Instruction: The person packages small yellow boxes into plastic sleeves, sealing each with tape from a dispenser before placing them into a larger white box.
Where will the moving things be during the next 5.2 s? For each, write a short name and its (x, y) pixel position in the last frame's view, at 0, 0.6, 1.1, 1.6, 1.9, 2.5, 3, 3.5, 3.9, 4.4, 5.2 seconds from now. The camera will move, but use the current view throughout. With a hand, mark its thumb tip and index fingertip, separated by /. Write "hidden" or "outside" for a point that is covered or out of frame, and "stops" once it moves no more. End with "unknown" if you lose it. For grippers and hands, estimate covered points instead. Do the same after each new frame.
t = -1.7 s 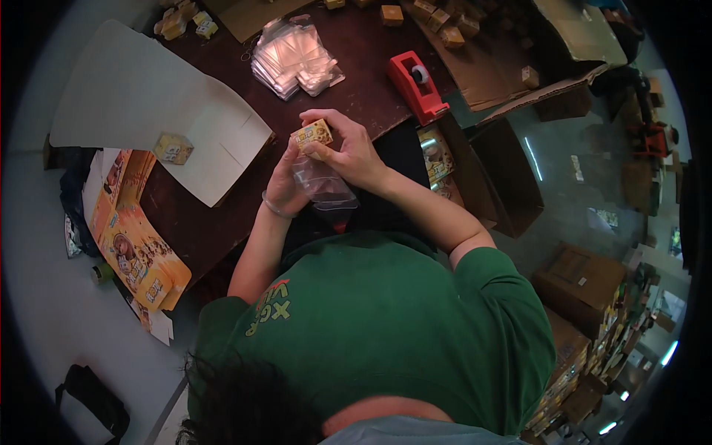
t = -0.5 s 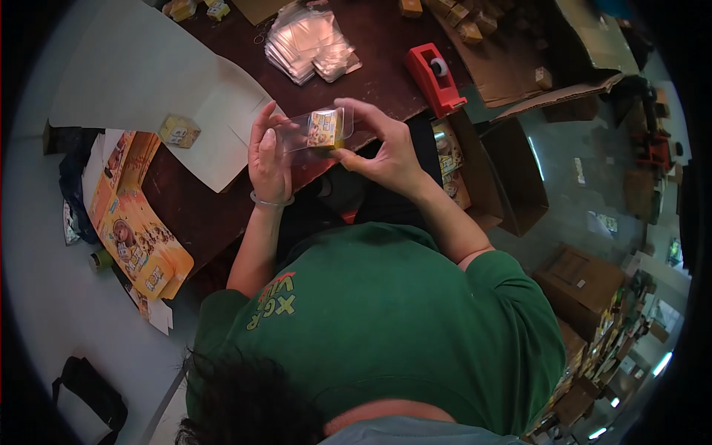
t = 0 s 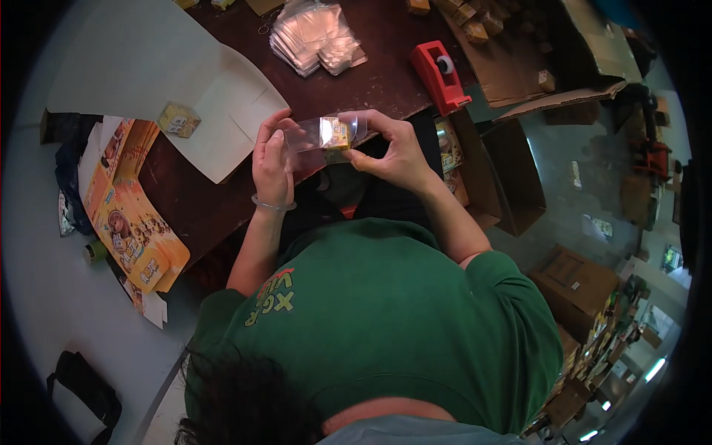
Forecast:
small yellow printed box: (335, 132) (311, 136) (337, 161) (342, 106) stops
clear plastic sleeve: (318, 137) (308, 137) (341, 152) (344, 106) stops
yellow keychain toy with white keys: hidden hidden hidden outside outside (376, 64) outside hidden hidden hidden hidden
yellow keychain toy with white keys: hidden hidden outside outside outside outside outside outside outside outside (366, 18)
left hand: (278, 131)/(286, 109) (272, 142)/(280, 126) (329, 157)/(328, 119) (350, 121)/(334, 93) stops
right hand: (347, 156)/(343, 118) (342, 159)/(331, 129) (360, 160)/(340, 152) outside outside (370, 78)/(385, 48) outside outside outside outside (384, 14)/(360, 14)

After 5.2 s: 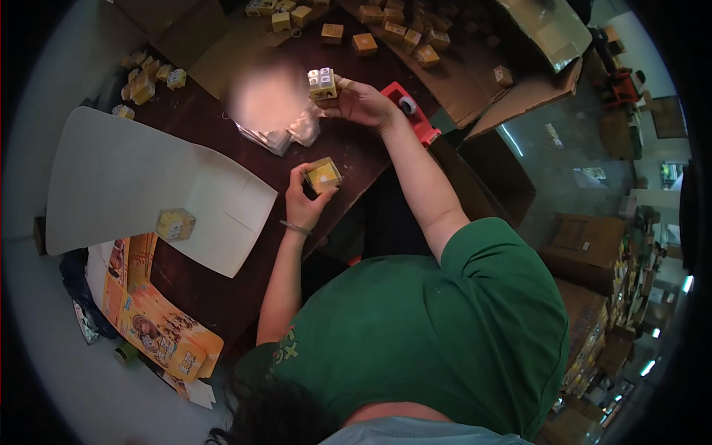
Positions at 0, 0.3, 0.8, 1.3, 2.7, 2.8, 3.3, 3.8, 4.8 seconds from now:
clear plastic sleeve: (323, 176) (322, 177) (319, 186) (315, 193) (316, 213) (318, 208) (325, 193) (333, 169) (399, 143)
yellow keychain toy with white keys: (322, 83) (346, 124) (336, 140) (322, 190) (318, 210) (321, 206) (325, 190) (334, 167) (400, 139)
left hand: (334, 189)/(312, 167) (334, 192)/(314, 169) (333, 200)/(312, 176) (332, 200)/(312, 177) (330, 215)/(319, 184) (330, 214)/(320, 183) (335, 207)/(307, 177) (334, 175)/(321, 144) (406, 144)/(408, 125)
right hand: (338, 75)/(314, 80) (349, 133)/(340, 102) (339, 145)/(328, 126) (324, 179)/(317, 168) (314, 198)/(312, 191) (314, 196)/(315, 187) (323, 209)/(320, 172) (357, 178)/(343, 155) (421, 125)/(420, 123)

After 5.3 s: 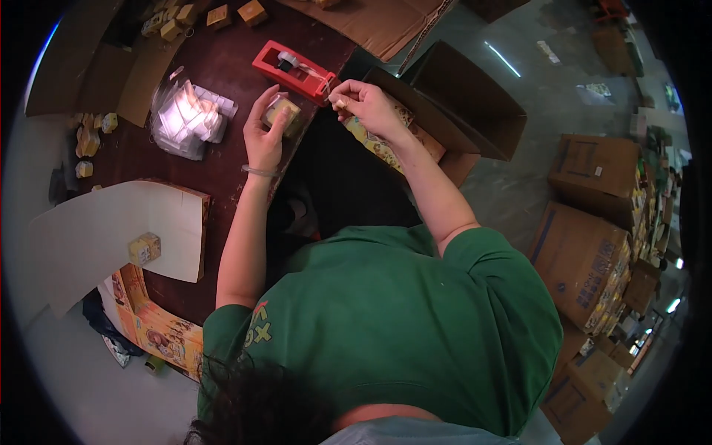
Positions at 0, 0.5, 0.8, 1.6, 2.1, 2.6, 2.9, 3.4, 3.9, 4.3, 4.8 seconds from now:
clear plastic sleeve: (281, 115) (279, 125) (276, 125) stops
yellow keychain toy with white keys: (281, 112) (278, 123) (276, 124) (269, 124) stops
strip of clear tape: (329, 97) (283, 130) (281, 132) (282, 143) (278, 155) (280, 158) (276, 163) (278, 172) (355, 85) hidden hidden
left hand: (288, 109)/(281, 87) (265, 116)/(269, 100) (256, 117)/(270, 104) (269, 146)/(277, 133) (268, 157)/(273, 152) (271, 167)/(273, 159) (272, 166)/(270, 148) (278, 174)/(274, 161) (277, 165)/(274, 149) (289, 147)/(289, 129) (337, 139)/(336, 119)
right hand: (334, 96)/(331, 98) (287, 130)/(287, 129) (284, 136)/(281, 131) (294, 143)/(285, 129) (287, 151)/(276, 138) (285, 151)/(273, 140) (284, 161)/(272, 143) (287, 180)/(273, 159) (353, 92)/(350, 93) (345, 73)/(348, 80) (361, 95)/(350, 84)

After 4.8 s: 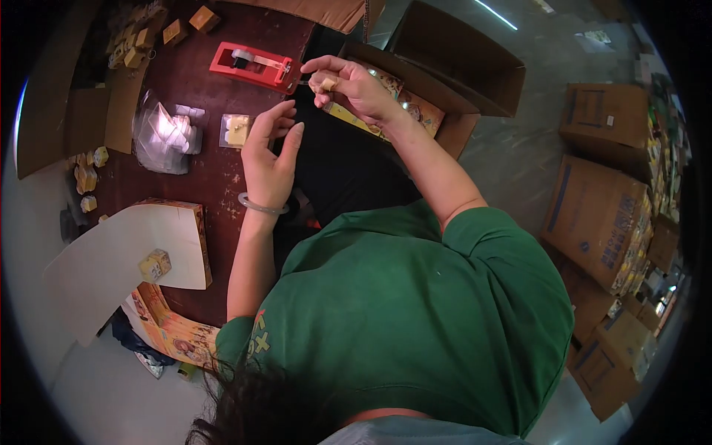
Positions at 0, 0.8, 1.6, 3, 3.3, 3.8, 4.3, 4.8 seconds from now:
small yellow printed box: (257, 132) (257, 132) hidden (250, 132) (225, 151) (246, 114) (257, 104) (247, 117)
clear plastic sleeve: (236, 131) (236, 131) hidden (240, 142) (226, 150) (248, 114) (258, 104) (249, 117)
yellow keychain toy with white keys: (235, 130) (235, 130) hidden (231, 148) hidden hidden hidden hidden
strip of clear tape: hidden hidden hidden hidden hidden hidden (275, 65) (256, 128)
left hand: (298, 128)/(292, 107) (311, 156)/(308, 135) (281, 116)/(267, 72) (202, 156)/(204, 138) (217, 155)/(204, 131) (244, 120)/(235, 87) (258, 109)/(258, 78) (243, 122)/(237, 93)
right hand: (320, 74)/(306, 66) (318, 64)/(325, 76) (301, 75)/(304, 78) (241, 142)/(249, 120) (234, 167)/(207, 138) (285, 53)/(288, 56) (286, 67)/(289, 65) (263, 124)/(261, 129)

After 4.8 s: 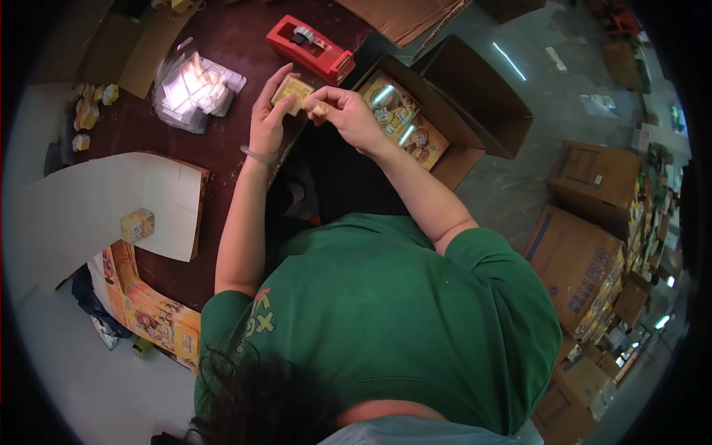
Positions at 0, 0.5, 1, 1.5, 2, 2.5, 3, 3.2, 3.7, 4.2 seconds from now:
small yellow printed box: (293, 93) (293, 102) (286, 101) (181, 188) (130, 208) stops
clear plastic sleeve: (293, 95) (294, 103) (285, 100) (196, 173) (139, 206) stops
yellow keychain toy with white keys: hidden hidden hidden (206, 163) (146, 206) stops
clear plastic sleeve: hidden hidden hidden hidden hidden (203, 164) (271, 194) (252, 170) (278, 203) (280, 239)
left hand: (291, 96)/(292, 68) (293, 96)/(296, 82) (259, 85)/(278, 79) (205, 191)/(221, 174) (197, 229)/(186, 222) (207, 187)/(205, 136) (237, 197)/(258, 156) (247, 191)/(262, 168) (277, 209)/(287, 190) (263, 224)/(278, 204)
right hand: (312, 104)/(306, 108) (308, 112)/(306, 112) (296, 109)/(311, 111) (202, 191)/(164, 168) (149, 111)/(155, 87) (207, 145)/(202, 120) (247, 174)/(248, 167) (260, 186)/(256, 177) (270, 198)/(266, 192) (270, 223)/(260, 212)

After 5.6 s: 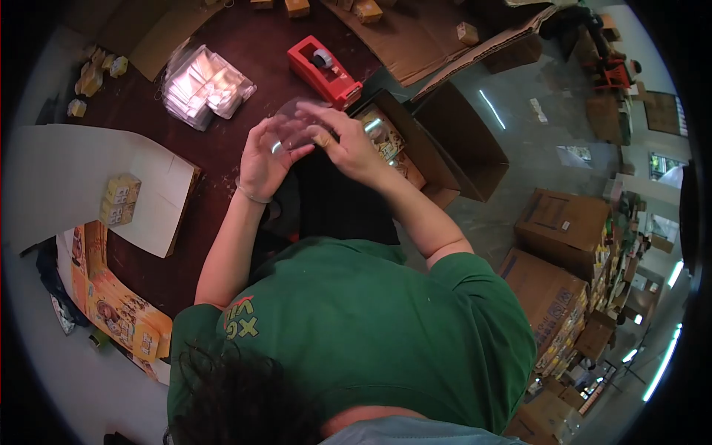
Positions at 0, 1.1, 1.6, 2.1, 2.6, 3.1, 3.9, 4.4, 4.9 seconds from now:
clear plastic sleeve: (291, 129) (245, 141) (235, 160) (235, 171) (240, 172) (273, 202) (300, 105) (272, 115) (272, 114)
small yellow printed box: (366, 10) (280, 122) (252, 141) (249, 159) (247, 163) (272, 211) (300, 104) (272, 116) (271, 116)
left hand: (256, 115)/(285, 115) (208, 139)/(225, 126) (193, 161)/(202, 141) (199, 175)/(208, 155) (208, 179)/(215, 161) (264, 204)/(276, 162) (310, 118)/(297, 91) (282, 127)/(264, 102) (280, 129)/(263, 105)
right hand: (309, 131)/(306, 100) (282, 138)/(276, 90) (260, 160)/(253, 111) (267, 184)/(252, 150) (264, 170)/(256, 158) (294, 200)/(278, 196) (354, 57)/(355, 51) outside (226, 5)/outside

